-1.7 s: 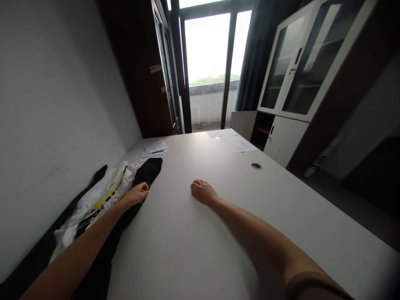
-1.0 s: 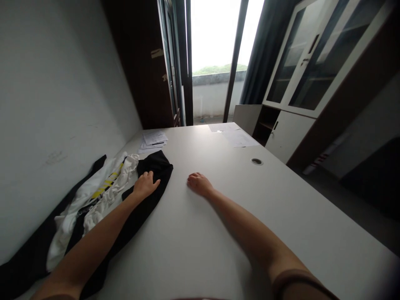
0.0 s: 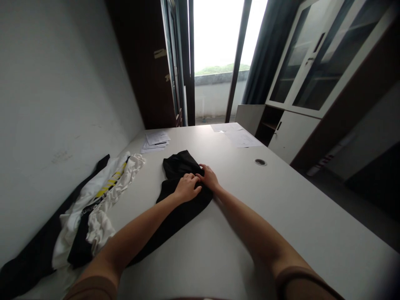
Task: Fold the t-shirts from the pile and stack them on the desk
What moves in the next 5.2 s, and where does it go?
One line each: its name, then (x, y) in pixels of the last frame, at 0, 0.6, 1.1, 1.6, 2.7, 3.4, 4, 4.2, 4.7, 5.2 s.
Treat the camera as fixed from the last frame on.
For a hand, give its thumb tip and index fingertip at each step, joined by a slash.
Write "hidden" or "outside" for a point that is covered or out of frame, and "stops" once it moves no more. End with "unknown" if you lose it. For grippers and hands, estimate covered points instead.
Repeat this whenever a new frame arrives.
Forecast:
black t-shirt with pink lettering: (176, 203) (176, 200) (180, 199) (189, 206) hidden (184, 200) (186, 197) (184, 197) (184, 194) (189, 195)
left hand: (201, 188)/(200, 183) (170, 179)/(170, 187) (198, 215)/(198, 213) (199, 181)/(200, 175) unknown
right hand: (198, 175)/(200, 166) (220, 167)/(220, 168) (200, 174)/(203, 165) (235, 159)/(235, 159) unknown

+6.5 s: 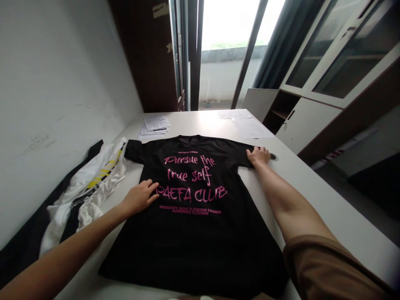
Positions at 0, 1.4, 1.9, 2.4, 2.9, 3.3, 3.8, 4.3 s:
left hand: (158, 195)/(159, 187) (216, 158)/(215, 151) (230, 158)/(227, 150) (203, 152)/(202, 149) (205, 152)/(203, 145) (218, 165)/(217, 155) (225, 192)/(225, 177) (259, 250)/(269, 235)
right hand: (248, 150)/(256, 150) (255, 145)/(257, 142) (244, 149)/(247, 142) (246, 150)/(248, 143) (247, 150)/(250, 143) (245, 150)/(248, 142) (233, 148)/(234, 138) (210, 141)/(209, 133)

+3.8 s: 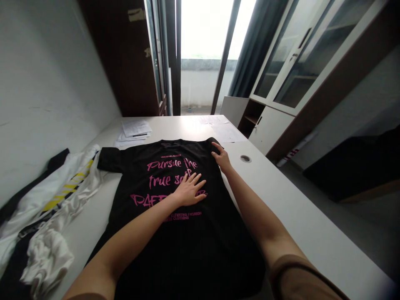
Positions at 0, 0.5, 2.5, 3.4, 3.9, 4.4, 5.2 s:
black t-shirt with pink lettering: (172, 197) (168, 197) (155, 200) (159, 199) (158, 199) (171, 193) (171, 197)
left hand: (206, 196)/(207, 181) (238, 251)/(247, 235) (162, 282)/(178, 287) (111, 164)/(103, 164) (123, 146)/(126, 146) (170, 142)/(172, 138) (158, 192)/(157, 190)
right hand: (212, 152)/(213, 143) (191, 147)/(190, 139) (157, 150)/(158, 140) (161, 169)/(162, 159) (168, 160)/(167, 156) (182, 150)/(178, 150) (180, 148)/(179, 146)

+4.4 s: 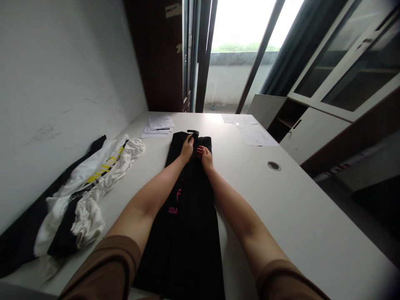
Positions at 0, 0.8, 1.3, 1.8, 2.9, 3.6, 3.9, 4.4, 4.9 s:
left hand: (192, 139)/(195, 135) (176, 184)/(176, 183) (172, 177)/(171, 179) (176, 187)/(175, 186) (165, 241)/(159, 238) (182, 212)/(187, 200) (185, 204)/(189, 189) (184, 205)/(189, 190) (194, 162)/(193, 159)
right hand: (203, 147)/(199, 147) (202, 146)/(201, 144) (188, 132)/(186, 133) (207, 142)/(205, 140) (188, 165)/(187, 159) (189, 164)/(189, 157) (201, 150)/(203, 146) (198, 146)/(203, 144) (201, 139)/(202, 141)

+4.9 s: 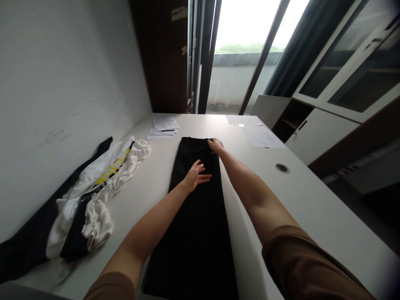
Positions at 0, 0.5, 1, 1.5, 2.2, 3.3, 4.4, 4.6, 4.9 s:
left hand: (202, 165)/(200, 161) (198, 160)/(198, 155) (192, 159)/(194, 152) (204, 162)/(207, 157) (205, 164)/(206, 161) (200, 197)/(203, 182) (188, 215)/(198, 206) (167, 207)/(181, 199) (166, 226)/(188, 221)
right hand: (207, 141)/(208, 143) (207, 137)/(207, 140) (206, 139)/(207, 139) (206, 136)/(205, 137) (202, 151)/(202, 145) (191, 162)/(193, 154) (194, 172)/(190, 166) (212, 187)/(204, 182) (230, 230)/(216, 215)

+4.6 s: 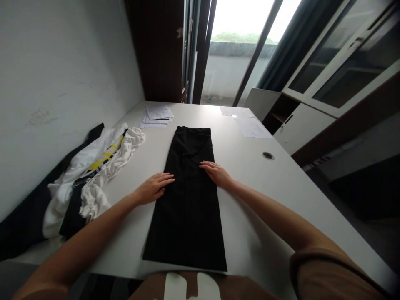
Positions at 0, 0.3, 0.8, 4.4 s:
left hand: (164, 189)/(177, 182) (163, 206)/(183, 200) (147, 232)/(167, 213) (170, 152)/(179, 154)
right hand: (206, 171)/(199, 167) (221, 207)/(209, 194) (213, 227)/(197, 213) (211, 150)/(201, 155)

